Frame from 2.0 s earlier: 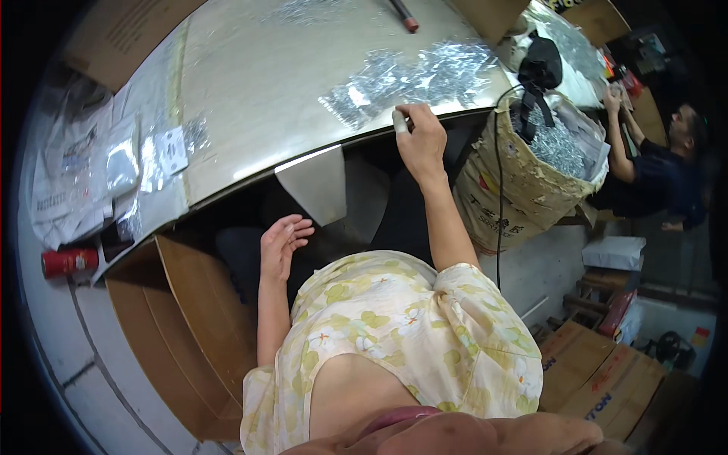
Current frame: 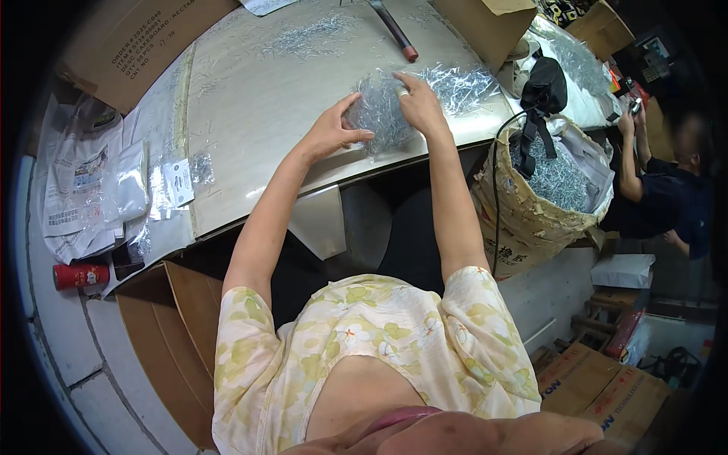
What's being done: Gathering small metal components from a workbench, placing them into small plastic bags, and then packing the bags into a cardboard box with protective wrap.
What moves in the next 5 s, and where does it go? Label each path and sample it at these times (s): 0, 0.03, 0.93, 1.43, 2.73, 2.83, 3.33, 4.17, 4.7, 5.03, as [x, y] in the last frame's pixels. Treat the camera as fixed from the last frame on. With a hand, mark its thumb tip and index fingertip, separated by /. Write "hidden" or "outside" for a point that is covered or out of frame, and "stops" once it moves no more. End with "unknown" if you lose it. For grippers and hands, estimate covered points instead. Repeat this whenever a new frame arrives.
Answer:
bunch of clear bags filled with metal pins: [381, 109] [380, 109] [356, 112] [355, 114] [371, 123] [371, 122] [371, 123] [348, 122] [372, 101] [206, 191]
left hand: [372, 138]/[361, 97] [373, 137]/[360, 97] [374, 132]/[355, 94] [368, 133]/[347, 96] [360, 135]/[346, 103] [358, 135]/[345, 101] [357, 134]/[346, 103] [354, 127]/[344, 97] [206, 380]/[198, 367] [204, 369]/[203, 361]
right hand: [401, 89]/[398, 74] [400, 89]/[396, 73] [354, 114]/[362, 78] [363, 116]/[358, 87] [336, 130]/[347, 93] [337, 128]/[347, 92] [334, 127]/[346, 92] [339, 121]/[345, 95] [381, 98]/[371, 66] [223, 159]/[213, 123]

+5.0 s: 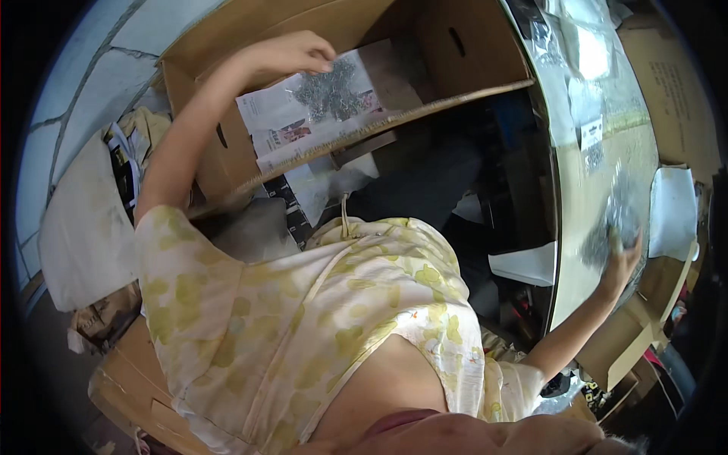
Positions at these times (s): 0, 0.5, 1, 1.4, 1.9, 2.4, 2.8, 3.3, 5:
bunch of clear bags filled with metal pins: [612, 227] [387, 40] [425, 24] [416, 28] [385, 59] [391, 75] [399, 72] [389, 79] [412, 88]
left hand: [328, 70]/[330, 62] [378, 118]/[374, 115] [372, 71]/[374, 77] [393, 73]/[394, 68] [414, 73]/[417, 76] [425, 92]/[424, 95] [415, 117]/[416, 108] [433, 112]/[431, 89] [407, 101]/[404, 76]
right hand: [613, 225]/[629, 209] [385, 40]/[380, 15] [421, 26]/[425, 4] [410, 29]/[412, 8] [378, 58]/[376, 43] [376, 72]/[385, 59] [394, 72]/[407, 56] [377, 84]/[389, 66] [430, 23]/[427, 17]

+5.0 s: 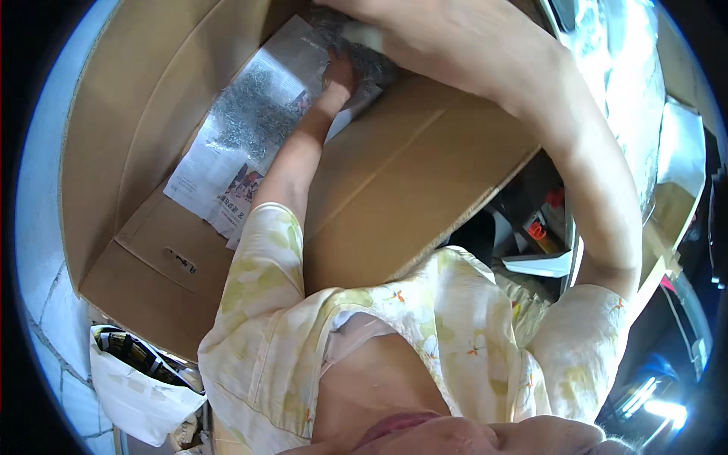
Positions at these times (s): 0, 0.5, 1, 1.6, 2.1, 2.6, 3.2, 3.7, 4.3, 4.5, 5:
bunch of clear bags filled with metal pins: [358, 55] hidden hidden hidden hidden hidden hidden hidden [343, 73] stops
bunch of clear bags filled with metal pins: hidden [592, 278] [592, 278] [588, 274] [590, 270] [591, 267] [592, 261] [601, 273] [656, 232] [314, 32] [283, 45]
left hand: [359, 73]/[344, 44] [322, 51]/[320, 28] [615, 182]/[618, 164] [599, 263]/[604, 253] [591, 268]/[601, 249] [593, 265]/[599, 254] [592, 265]/[603, 246] [589, 285]/[598, 263] [240, 160]/[238, 104] [247, 116]/[237, 96] [284, 148]/[281, 145]
right hand: [371, 40]/[359, 24] [582, 262]/[602, 256] [594, 305]/[590, 308] [589, 279]/[585, 279] [599, 274]/[593, 267] [600, 255]/[601, 247] [593, 251]/[596, 248] [608, 269]/[612, 264] [695, 182]/[674, 101] [296, 22]/[275, 2] [280, 61]/[291, 40]

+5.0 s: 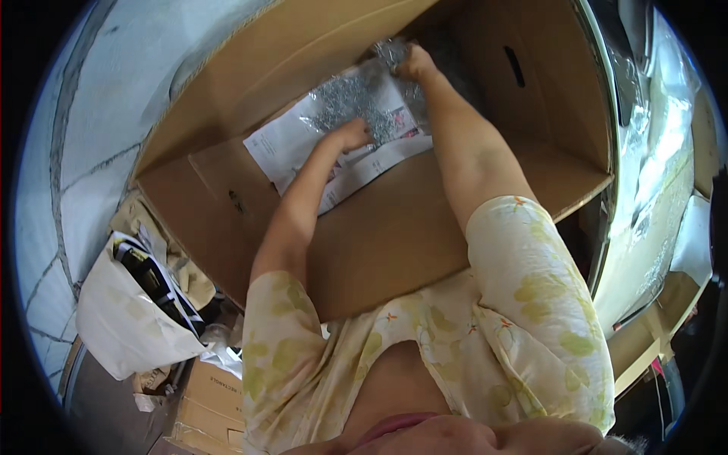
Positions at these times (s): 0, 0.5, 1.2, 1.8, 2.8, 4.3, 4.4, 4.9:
bunch of clear bags filled with metal pins: [395, 57] [439, 67] [447, 69] [447, 69] hidden hidden hidden hidden
pile of loose metal pins: [654, 263] [654, 263] [654, 263] [654, 263] [654, 263] [629, 272] [625, 285] [626, 292]
left hand: [369, 146]/[365, 143] [420, 127]/[416, 118] [428, 114]/[423, 108] [440, 118]/[442, 99] [438, 76]/[440, 69] [617, 255]/[627, 255] stops
right hand: [388, 69]/[401, 55] [434, 68]/[439, 52] [528, 101]/[513, 71] [554, 177]/[555, 160] [514, 154]/[520, 129] [624, 277]/[635, 272] [626, 285]/[636, 279] [650, 317]/[652, 298]

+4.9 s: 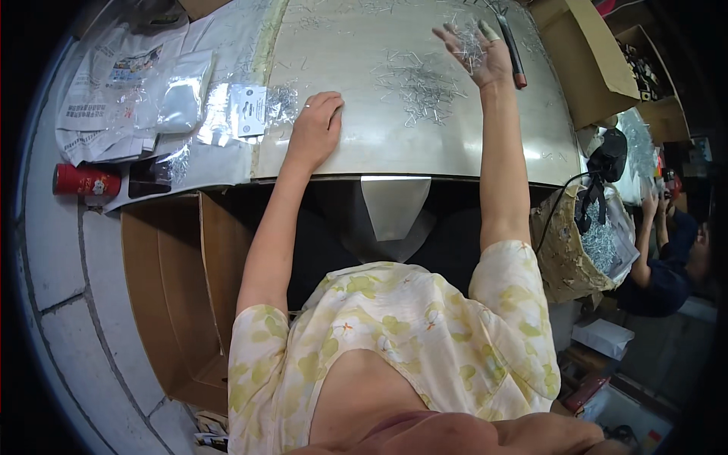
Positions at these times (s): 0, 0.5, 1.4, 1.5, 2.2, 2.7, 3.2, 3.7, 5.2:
pile of loose metal pins: [423, 82] [419, 77] [425, 104] [433, 108] [430, 125] [410, 121] [424, 118] [410, 119] [416, 114]
small empty clear plastic bag: hidden hidden hidden hidden hidden hidden [216, 119] [216, 119] [255, 135]
right hand: [482, 24]/[467, 21] [488, 36]/[494, 30] [434, 91]/[434, 69] [441, 84]/[440, 67] [487, 43]/[482, 37] [392, 127]/[397, 98] [470, 129]/[470, 110] [406, 139]/[402, 105] [391, 121]/[373, 103]

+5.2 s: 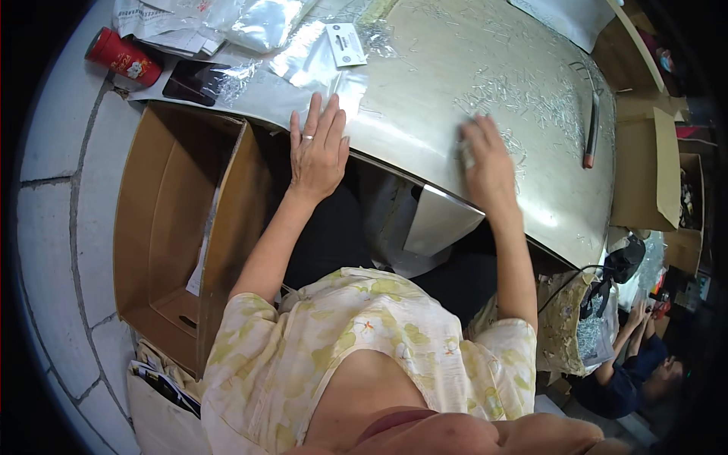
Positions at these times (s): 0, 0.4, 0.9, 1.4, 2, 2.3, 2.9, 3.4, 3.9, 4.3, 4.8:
pile of loose metal pins: [496, 148] [499, 153] [505, 161] stops
small empty clear plastic bag: [330, 91] [356, 119] [379, 166] [418, 277] [397, 261] [399, 254] hidden hidden hidden hidden hidden
small empty clear plastic bag: [330, 86] [359, 117] [352, 131] [352, 131] [352, 131] [343, 116] [362, 99] [370, 106] [376, 120] [389, 116] [389, 116]
left hand: [344, 141]/[341, 112] [355, 145]/[358, 136] [388, 159]/[379, 167] [423, 252]/[421, 252] [403, 255]/[391, 247] [408, 252]/[405, 237] [393, 234]/[391, 227] [362, 240]/[365, 243] [326, 111]/[342, 93] [329, 122]/[351, 100] [331, 123]/[352, 99]
right hand: [472, 143]/[463, 118] [498, 143]/[511, 124] [464, 225]/[472, 205] [429, 260]/[430, 254] [378, 180]/[374, 148] [348, 126]/[358, 91] [351, 87]/[365, 63] [350, 87]/[366, 57] [351, 86]/[367, 58] [365, 68]/[375, 50] [376, 50]/[379, 43]

